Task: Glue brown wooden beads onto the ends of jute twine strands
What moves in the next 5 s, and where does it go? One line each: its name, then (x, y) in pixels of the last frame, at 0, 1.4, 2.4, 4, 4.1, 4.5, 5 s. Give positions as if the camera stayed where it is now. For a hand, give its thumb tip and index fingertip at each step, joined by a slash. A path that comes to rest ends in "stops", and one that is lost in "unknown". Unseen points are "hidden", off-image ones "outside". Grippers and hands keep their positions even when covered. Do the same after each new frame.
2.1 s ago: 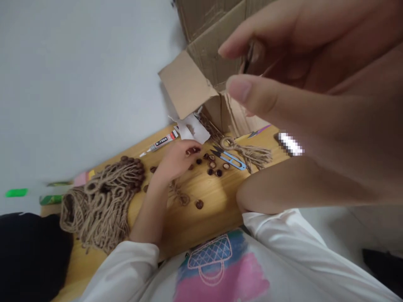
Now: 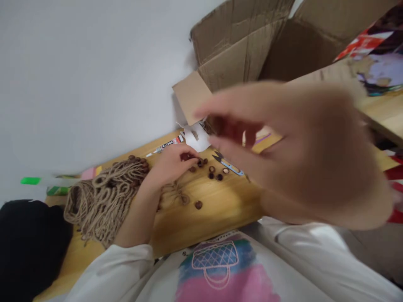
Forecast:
hollow brown bead half: (215, 124) (206, 277) (48, 174) hidden (77, 169) (92, 169) (92, 163)
hollow brown bead half with dark interior: hidden (198, 275) (11, 183) (62, 171) (64, 171) (75, 171) (83, 166)
left hand: (197, 160)/(199, 160) (197, 288)/(197, 266) (22, 187)/outside (72, 173)/(52, 170) (70, 172)/(57, 166) (79, 170)/(68, 166) (100, 169)/(65, 160)
right hand: (224, 139)/(205, 134) (207, 277)/(194, 276) unknown

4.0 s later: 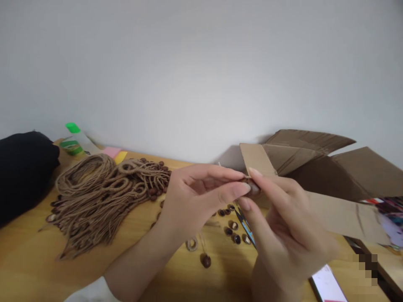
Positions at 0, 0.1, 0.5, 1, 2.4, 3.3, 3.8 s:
hollow brown bead half: hidden (253, 186) (252, 189) (246, 183) (265, 197) (256, 193) hidden
hollow brown bead half with dark interior: (246, 182) (246, 182) (245, 185) (242, 182) (257, 197) (254, 195) (258, 198)
left hand: (249, 187)/(248, 179) (249, 185)/(248, 178) (246, 186)/(252, 181) (243, 189)/(249, 176) (255, 197)/(264, 191) (249, 196)/(274, 190) (248, 199)/(286, 193)

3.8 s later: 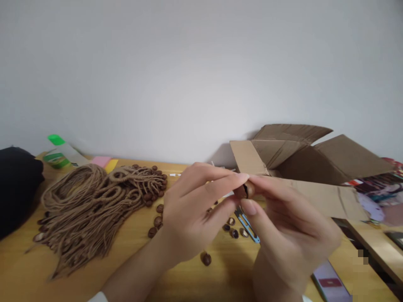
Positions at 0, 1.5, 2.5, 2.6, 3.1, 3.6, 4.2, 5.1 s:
hollow brown bead half: hidden (261, 257) (256, 254) (256, 254) (253, 254) stops
hollow brown bead half with dark interior: (241, 190) (258, 256) (255, 254) (255, 254) (238, 288) outside (114, 260) (205, 188)
B-7000 glue tube: hidden (194, 175) (194, 175) (194, 175) (194, 175) (194, 175) (185, 171) (229, 182)
white glue tube cap: (173, 175) (173, 175) (173, 175) (173, 175) (173, 175) (173, 175) (170, 170) (170, 145)
left hand: (233, 192)/(262, 182) (257, 259)/(261, 255) (254, 258)/(258, 253) (254, 258)/(258, 253) (239, 292)/(244, 284) outside (111, 284)/(123, 247) (221, 201)/(212, 177)

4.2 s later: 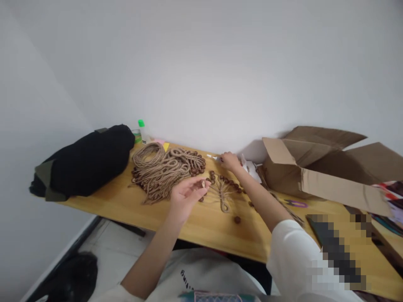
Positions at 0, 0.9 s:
hollow brown bead half with dark interior: (205, 183) (271, 142)
B-7000 glue tube: (220, 159) (272, 156)
white glue tube cap: (209, 156) (241, 127)
left hand: (207, 190)/(206, 180) (281, 146)/(272, 140)
right hand: (219, 162)/(221, 159) (298, 186)/(279, 150)

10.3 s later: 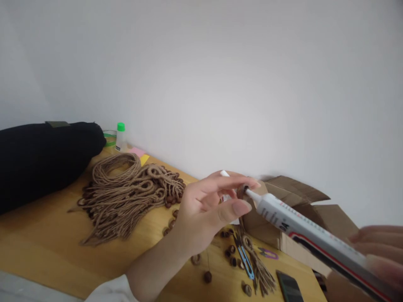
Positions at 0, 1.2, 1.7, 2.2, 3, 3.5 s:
hollow brown bead half with dark interior: (243, 192) (243, 195) (244, 195) (255, 189) (274, 208) (270, 206)
B-7000 glue tube: hidden hidden hidden (333, 254) (300, 227) (298, 227)
white glue tube cap: (225, 174) (228, 177) (229, 177) (238, 182) (250, 190) (248, 188)
left hand: (251, 208)/(256, 184) (241, 201)/(259, 189) (242, 200)/(261, 190) (247, 186)/(269, 188) (264, 206)/(292, 204) (260, 203)/(289, 200)

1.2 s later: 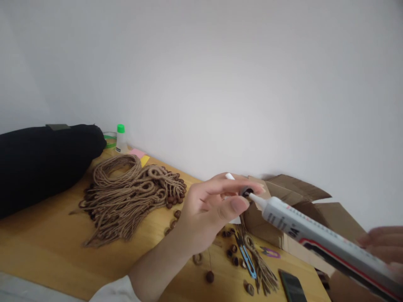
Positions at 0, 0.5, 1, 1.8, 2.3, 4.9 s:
hollow brown bead half with dark interior: (246, 195) (247, 195) (257, 188) (277, 208) (273, 206) (121, 168)
B-7000 glue tube: hidden hidden (337, 253) (303, 226) (302, 226) (206, 192)
white glue tube cap: (230, 177) (230, 177) (239, 182) (252, 190) (250, 188) (209, 182)
left hand: (244, 201)/(262, 189) (245, 200)/(263, 190) (249, 186)/(271, 188) (267, 206)/(295, 203) (263, 202)/(292, 199) (93, 177)/(143, 162)

